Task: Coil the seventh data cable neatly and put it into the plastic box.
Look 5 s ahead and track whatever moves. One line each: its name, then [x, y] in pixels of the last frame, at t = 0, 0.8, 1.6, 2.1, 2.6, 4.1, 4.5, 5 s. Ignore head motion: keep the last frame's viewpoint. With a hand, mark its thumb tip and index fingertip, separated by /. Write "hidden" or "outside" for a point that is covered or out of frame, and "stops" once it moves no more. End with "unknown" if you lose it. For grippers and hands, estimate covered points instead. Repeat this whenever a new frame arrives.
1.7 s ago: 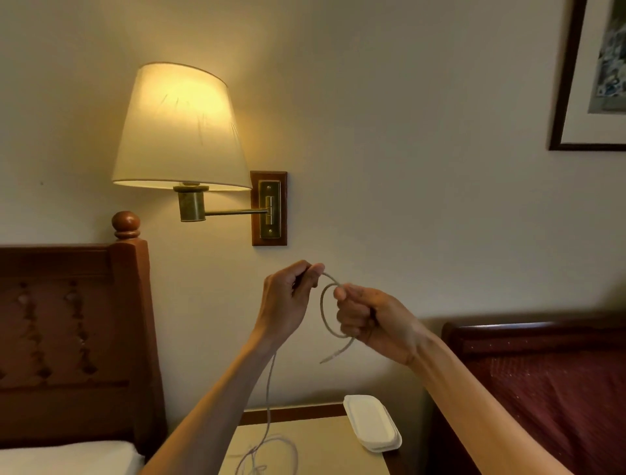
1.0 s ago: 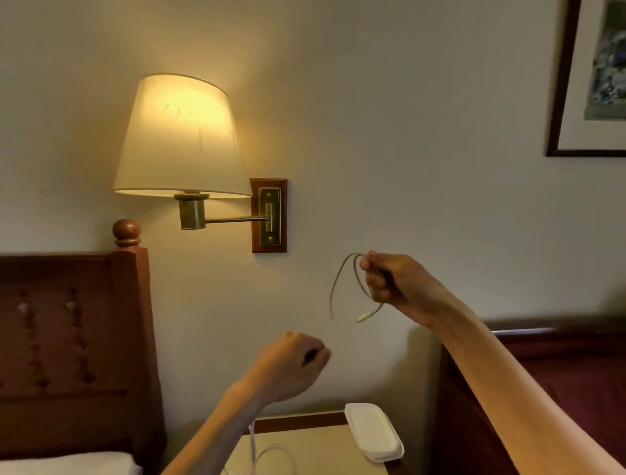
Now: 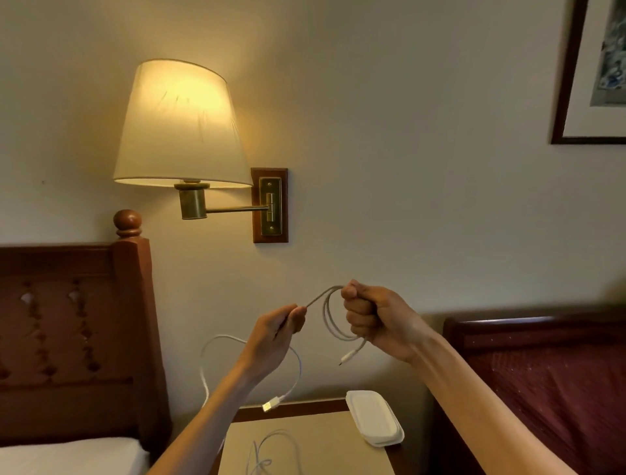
white data cable: [328, 309] [344, 319] [342, 286] [344, 318] [323, 336] [328, 326] [333, 297] [349, 300]
left hand: [301, 309]/[300, 331] [340, 322]/[334, 325] [290, 315]/[280, 338] [344, 348]/[330, 369] [329, 313]/[322, 317] [296, 276]/[296, 303] [289, 301]/[287, 324] [325, 371]/[311, 387]
right hand: [353, 281]/[355, 295] [335, 286]/[325, 309] [369, 262]/[371, 273] [331, 287]/[326, 311] [326, 299]/[329, 331] [347, 290]/[333, 314] [354, 269]/[354, 282] [345, 269]/[335, 289]

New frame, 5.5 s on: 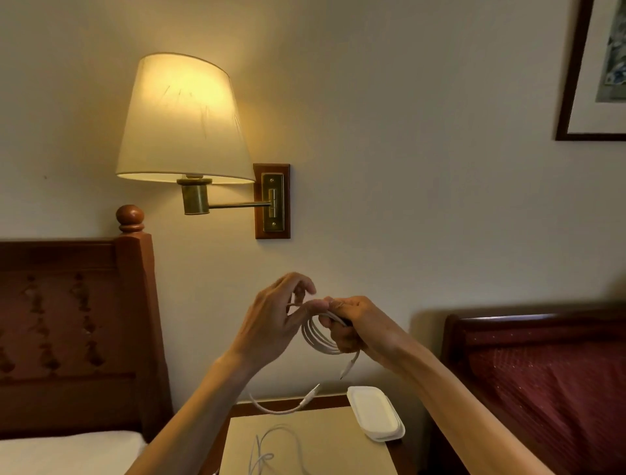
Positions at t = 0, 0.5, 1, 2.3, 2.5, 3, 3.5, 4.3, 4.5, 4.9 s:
white data cable: [321, 333] [330, 317] [313, 308] [306, 310] [312, 316] [346, 284] [334, 302] [330, 306] stops
left hand: [325, 300]/[315, 294] [312, 287]/[328, 317] [294, 279]/[294, 316] [284, 284]/[287, 312] [293, 289]/[294, 317] [274, 311]/[281, 327] [328, 297]/[320, 311] [299, 295]/[306, 286] [305, 294]/[317, 290] [306, 282]/[330, 293]
right hand: [326, 295]/[323, 327] [336, 280]/[340, 308] [335, 292]/[322, 305] [324, 335]/[324, 309] [333, 299]/[312, 321] [373, 257]/[360, 269] [335, 290]/[329, 309] [346, 275]/[350, 291] [344, 274]/[340, 294] [343, 270]/[334, 294]

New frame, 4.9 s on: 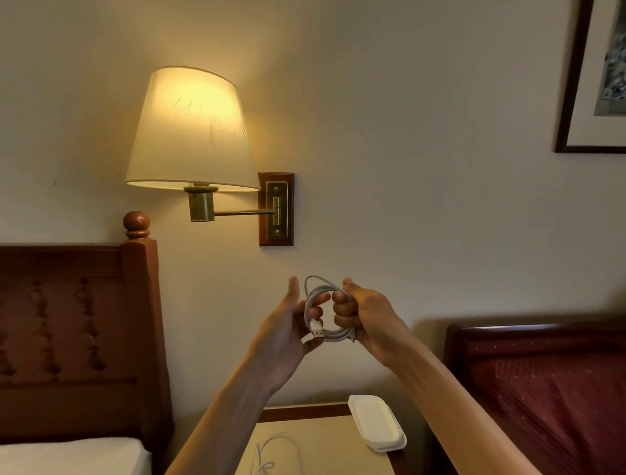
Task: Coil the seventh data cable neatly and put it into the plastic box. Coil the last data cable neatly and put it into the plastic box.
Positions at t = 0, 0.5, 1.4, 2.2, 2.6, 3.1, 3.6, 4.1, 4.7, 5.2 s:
white data cable: [329, 313] [331, 298] [278, 441] outside outside outside outside outside outside hidden
white data cable: [273, 454] [273, 454] [273, 454] [273, 454] [273, 454] [273, 454] [273, 454] [257, 461] [274, 375] [276, 364]
left hand: [310, 290]/[334, 302] [318, 319]/[318, 351] [230, 465]/[235, 460] outside outside outside outside outside [273, 342]/[280, 349] [271, 307]/[281, 312]
right hand: [347, 278]/[338, 302] [353, 269]/[341, 290] [290, 426]/[278, 452] outside outside outside outside [308, 459]/[307, 472] [329, 350]/[327, 327] [284, 394]/[287, 385]

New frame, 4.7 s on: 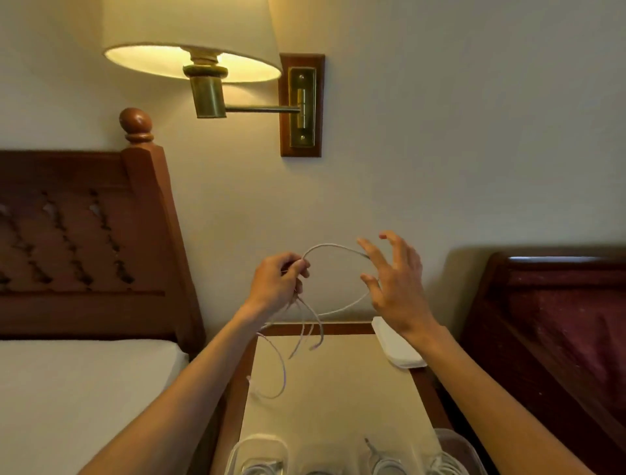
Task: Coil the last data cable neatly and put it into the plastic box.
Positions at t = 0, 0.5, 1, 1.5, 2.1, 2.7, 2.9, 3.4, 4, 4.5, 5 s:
white data cable: [308, 299] [312, 283] [316, 279] [310, 265] [306, 218] [395, 266] [406, 229] [361, 243] [412, 163] [414, 222] [403, 188]
left hand: [300, 261]/[309, 269] [300, 222]/[311, 228] [295, 206]/[304, 208] [271, 252]/[264, 264] [255, 196]/[264, 204] [379, 290]/[347, 312] [401, 210]/[374, 230] [375, 189]/[373, 220] [347, 263]/[336, 289] [397, 199]/[376, 219] [342, 193]/[335, 222]
right hand: [364, 273]/[363, 248] [315, 316]/[317, 307] [299, 290]/[311, 270] [369, 259]/[360, 277] [400, 250]/[399, 275] [400, 193]/[380, 211] [388, 199]/[370, 225] [397, 205]/[399, 213] [463, 138]/[475, 139] [396, 178]/[383, 216] [448, 146]/[460, 156]

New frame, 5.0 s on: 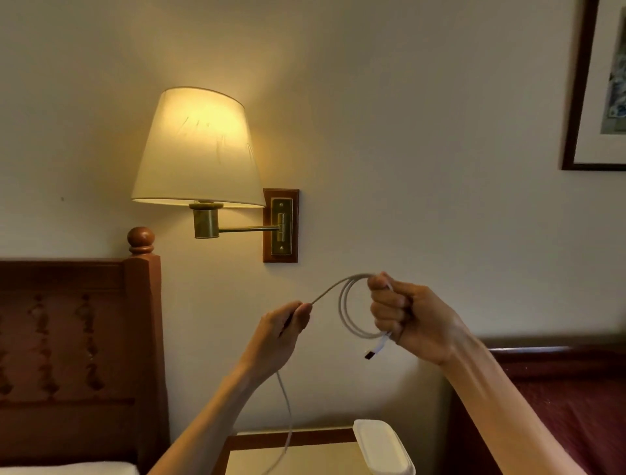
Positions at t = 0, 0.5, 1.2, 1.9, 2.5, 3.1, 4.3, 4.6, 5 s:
white data cable: [352, 304] [383, 310] [351, 300] [268, 416] [344, 316] [327, 351] [314, 343] [313, 342] [311, 338]
left hand: [307, 306]/[303, 330] [373, 340]/[351, 361] [316, 291]/[312, 313] [335, 316]/[320, 321] [275, 316]/[270, 335] [335, 333]/[329, 334] [310, 311]/[306, 340] [308, 309]/[315, 335] [302, 299]/[296, 341]
right hand: [378, 275]/[383, 285] [373, 274]/[365, 295] [376, 267]/[375, 281] [331, 300]/[328, 328] [369, 281]/[371, 296] [325, 313]/[321, 339] [339, 328]/[336, 334] [331, 324]/[324, 325] [315, 334]/[327, 325]

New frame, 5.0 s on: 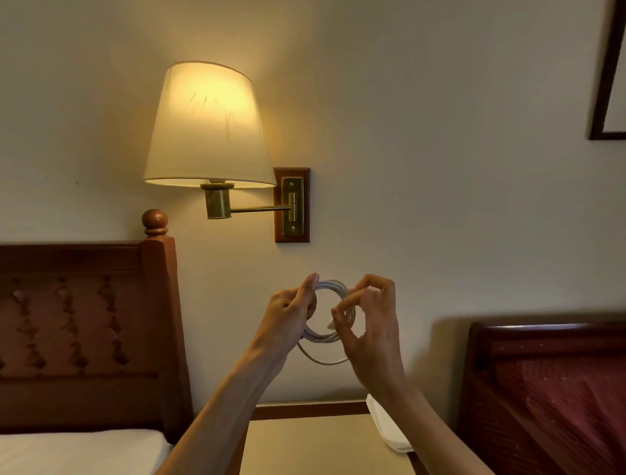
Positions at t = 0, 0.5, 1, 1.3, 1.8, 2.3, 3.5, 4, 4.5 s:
white data cable: [326, 313] [325, 321] [317, 323] [331, 327] [348, 317] [349, 319] [339, 288] [329, 305] [318, 300]
left hand: [316, 276]/[312, 316] [312, 283]/[304, 318] [305, 282]/[297, 312] [321, 285]/[310, 320] [300, 321]/[305, 337] [277, 350]/[283, 344] [292, 301]/[332, 341] [320, 269]/[328, 290] [290, 276]/[303, 295]
right hand: [330, 310]/[342, 301] [339, 336]/[340, 301] [345, 336]/[341, 304] [353, 307]/[340, 335] [369, 288]/[369, 305] [370, 291]/[378, 307] [358, 258]/[359, 278] [344, 268]/[347, 290] [353, 327]/[345, 316]

